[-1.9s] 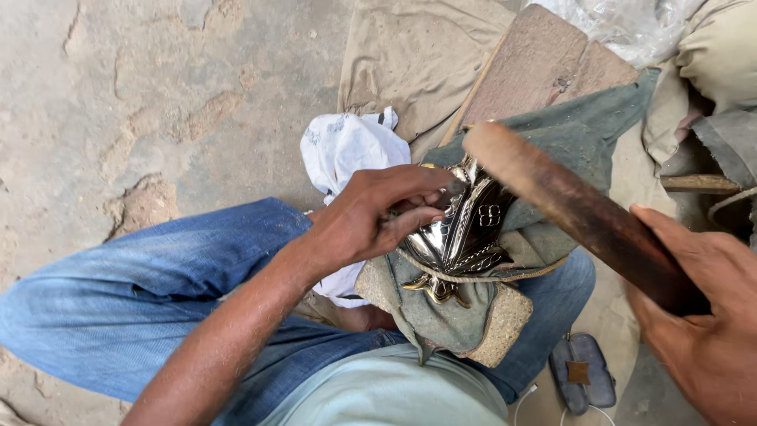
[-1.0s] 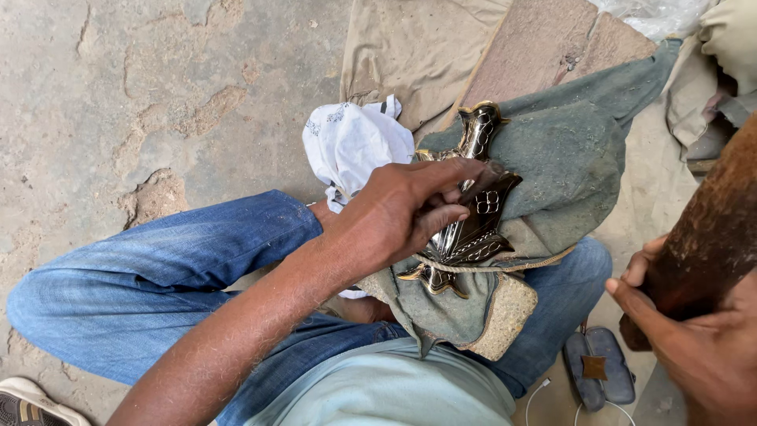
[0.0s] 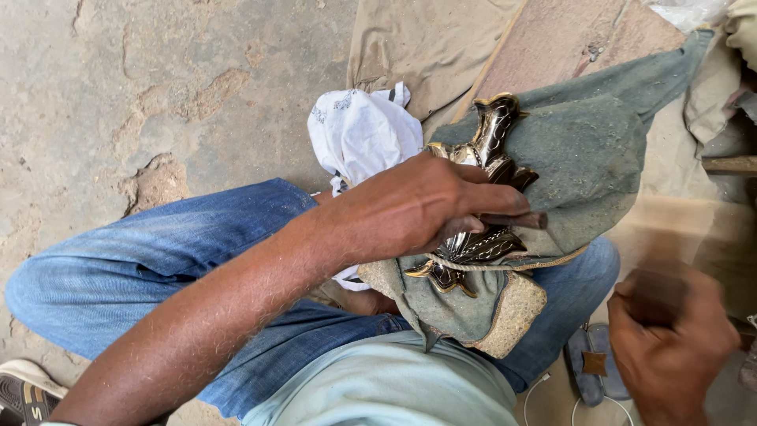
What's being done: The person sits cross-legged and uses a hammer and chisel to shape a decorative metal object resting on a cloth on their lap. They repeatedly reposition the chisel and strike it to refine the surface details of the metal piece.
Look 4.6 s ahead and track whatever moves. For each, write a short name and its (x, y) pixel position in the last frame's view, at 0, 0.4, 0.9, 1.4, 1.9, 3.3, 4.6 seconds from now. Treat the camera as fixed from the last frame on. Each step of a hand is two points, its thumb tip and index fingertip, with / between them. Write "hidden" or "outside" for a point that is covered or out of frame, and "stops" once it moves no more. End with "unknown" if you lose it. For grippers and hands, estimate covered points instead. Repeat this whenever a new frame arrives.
wooden mallet stick: (662, 266) (736, 159) (625, 132) (743, 305) (701, 266) outside (638, 235)
small metal chisel: (511, 219) (483, 183) (454, 175) (491, 188) (508, 212) (467, 166) (487, 193)
left hand: (487, 225)/(530, 205) (471, 212)/(483, 166) (456, 209)/(448, 161) (474, 215)/(498, 161) (485, 231)/(530, 195) (461, 201)/(468, 146) (471, 214)/(493, 173)
right hand: (617, 287)/(639, 261) (656, 219)/(676, 197) (673, 194)/(651, 149) (660, 259)/(668, 216) (625, 325)/(657, 287) (711, 252)/(738, 236) (690, 280)/(715, 248)

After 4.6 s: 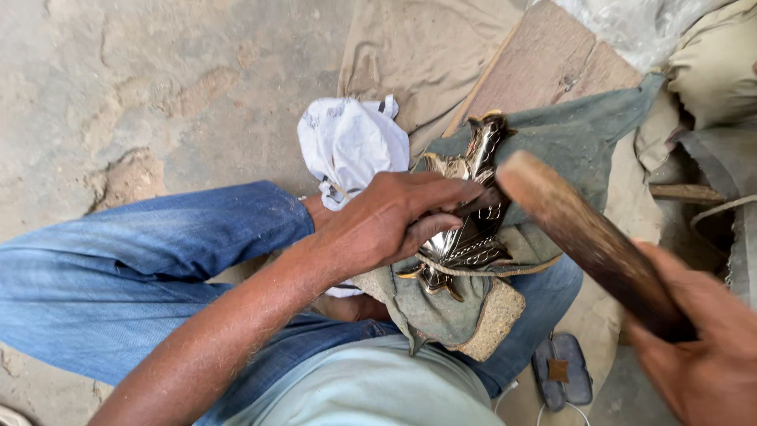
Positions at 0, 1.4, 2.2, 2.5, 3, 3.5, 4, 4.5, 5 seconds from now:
wooden mallet stick: (597, 248) (730, 200) (621, 258) (704, 292) (688, 282) (639, 279) (705, 281) (703, 274) (730, 196)
small metal chisel: (475, 204) (494, 165) (514, 217) (517, 227) (522, 231) (510, 229) (511, 231) (499, 189) (424, 153)
left hand: (460, 223)/(483, 185) (475, 197)/(500, 139) (484, 234)/(536, 197) (485, 238)/(540, 212) (488, 241)/(532, 221) (484, 238)/(523, 221) (486, 236)/(512, 225) (470, 193)/(498, 185) (439, 172)/(423, 157)
right hand: (640, 290)/(660, 262) (649, 235)/(676, 199) (617, 296)/(642, 276) (605, 297)/(621, 297) (611, 297)/(630, 291) (633, 296)/(653, 286) (651, 293)/(665, 293) (629, 279)/(646, 278) (649, 196)/(699, 126)

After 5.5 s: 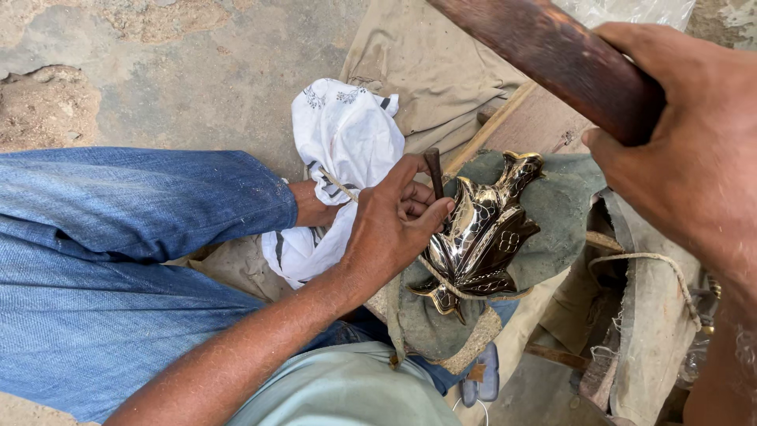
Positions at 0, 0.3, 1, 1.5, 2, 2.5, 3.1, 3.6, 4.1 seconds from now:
wooden mallet stick: (556, 57) (507, 58) (487, 76) (615, 74) (660, 252) (476, 326) (462, 313) (450, 309) (442, 315)
small metal chisel: (436, 178) (428, 179) (423, 180) (451, 169) (361, 163) (381, 157) (400, 156) (428, 167) (485, 214)
left hand: (449, 203)/(432, 179) (446, 202)/(428, 185) (443, 199)/(426, 179) (456, 202)/(450, 163) (380, 187)/(369, 156) (399, 186)/(392, 159) (416, 185)/(409, 159) (440, 198)/(433, 182) (482, 243)/(487, 211)
right hand: (594, 127)/(592, 48) (599, 125)/(542, 75) (596, 132)/(565, 79) (628, 150)/(598, 88) (581, 271)/(619, 250) (446, 341)/(456, 331) (425, 328)/(438, 317) (417, 325)/(427, 312) (412, 329)/(420, 314)

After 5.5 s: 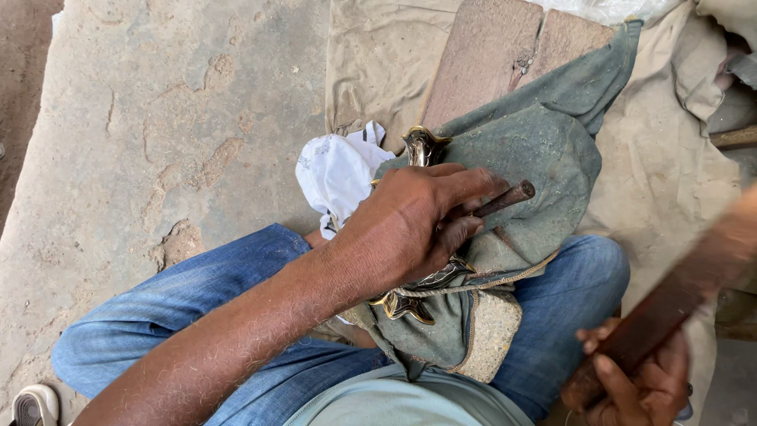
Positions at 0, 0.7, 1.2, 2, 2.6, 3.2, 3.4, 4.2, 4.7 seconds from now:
wooden mallet stick: (668, 302) (665, 331) (624, 311) (583, 307) (585, 309) (590, 312) (623, 304) (644, 282) (663, 273)
small metal chisel: (499, 202) (516, 206) (494, 211) (457, 220) (495, 224) (507, 217) (510, 204) (508, 205) (499, 194)
left hand: (472, 224)/(500, 185) (480, 208)/(517, 181) (482, 420)/(540, 404) (438, 244)/(453, 210) (461, 243)/(492, 206) (474, 230)/(510, 197) (485, 227)/(520, 187) (480, 224)/(520, 184) (476, 217)/(509, 176)
right hand: (597, 347)/(642, 309) (593, 327)/(619, 309) (564, 333)/(586, 317) (546, 317)/(561, 302) (546, 319)/(561, 305) (546, 325)/(563, 307) (557, 335)/(576, 312) (570, 335)/(589, 311) (580, 327)/(603, 304)

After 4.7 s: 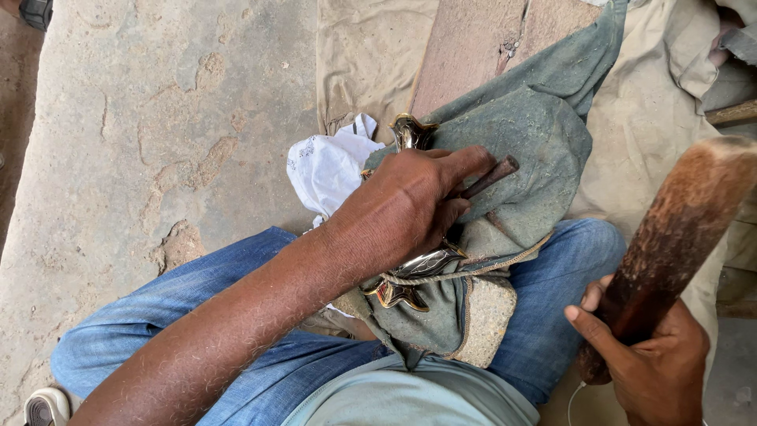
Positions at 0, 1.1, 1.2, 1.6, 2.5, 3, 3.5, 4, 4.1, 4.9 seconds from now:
wooden mallet stick: (662, 254) (637, 267) (647, 274) (655, 239) (599, 107) (610, 146) (671, 229) (572, 268) (660, 302) (692, 240)
small metal chisel: (487, 180) (503, 226) (504, 238) (499, 205) (458, 179) (493, 182) (507, 205) (509, 240) (504, 247) (401, 181)
left hand: (465, 204)/(496, 162) (491, 203)/(532, 214) (491, 211)/(525, 226) (464, 198)/(511, 188) (453, 208)/(456, 159) (465, 205)/(491, 166) (470, 206)/(523, 183) (496, 214)/(532, 231) (501, 225)/(532, 235) (425, 205)/(397, 189)
right hand: (580, 312)/(602, 289) (565, 285)/(584, 277) (551, 283)/(566, 278) (563, 263)/(579, 255) (605, 189)/(616, 135) (597, 238)/(597, 198) (583, 282)/(600, 258) (548, 295)/(569, 293) (550, 291)/(567, 294) (589, 275)/(620, 204)

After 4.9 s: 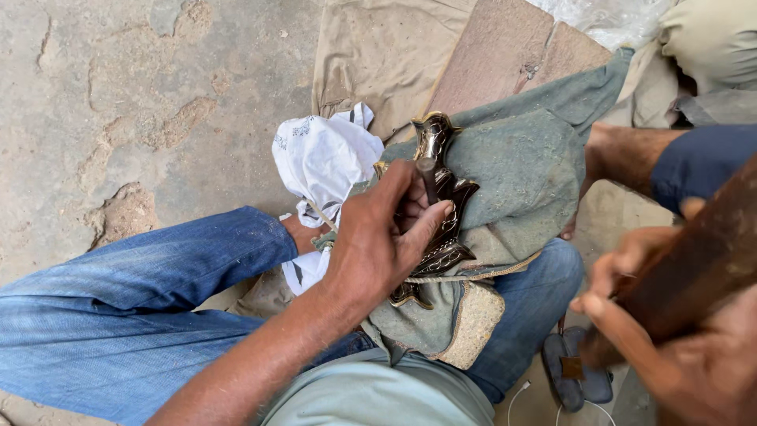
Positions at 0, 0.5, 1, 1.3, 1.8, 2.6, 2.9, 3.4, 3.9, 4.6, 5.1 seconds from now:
wooden mallet stick: (686, 272) (505, 158) (656, 260) (545, 234) (534, 271) (537, 311) (531, 307) (637, 308) (635, 208) (630, 165) (572, 190)
small metal chisel: (428, 183) (427, 188) (467, 174) (450, 113) (464, 102) (407, 56) (383, 65) (483, 136) (504, 145) (503, 154) (504, 151)
engraved black and brass metal vase: (432, 219) (432, 219) (432, 219) (422, 213) (430, 217) (479, 225) stops
left hand: (449, 211)/(423, 191) (440, 207)/(421, 183) (463, 203)/(468, 156) (439, 146)/(462, 97) (456, 134)/(473, 107) (423, 85)/(429, 69) (398, 76)/(394, 55) (488, 161)/(488, 145) (484, 172)/(502, 138) stops
right hand: (589, 294)/(627, 234) (591, 191)/(559, 107) (598, 263)/(614, 221) (494, 296)/(508, 248) (470, 316)/(481, 270) (499, 349)/(519, 327) (494, 342)/(518, 321) (558, 331)/(592, 302) (576, 268)/(599, 245) (589, 247)/(597, 208) (590, 243)/(596, 207)

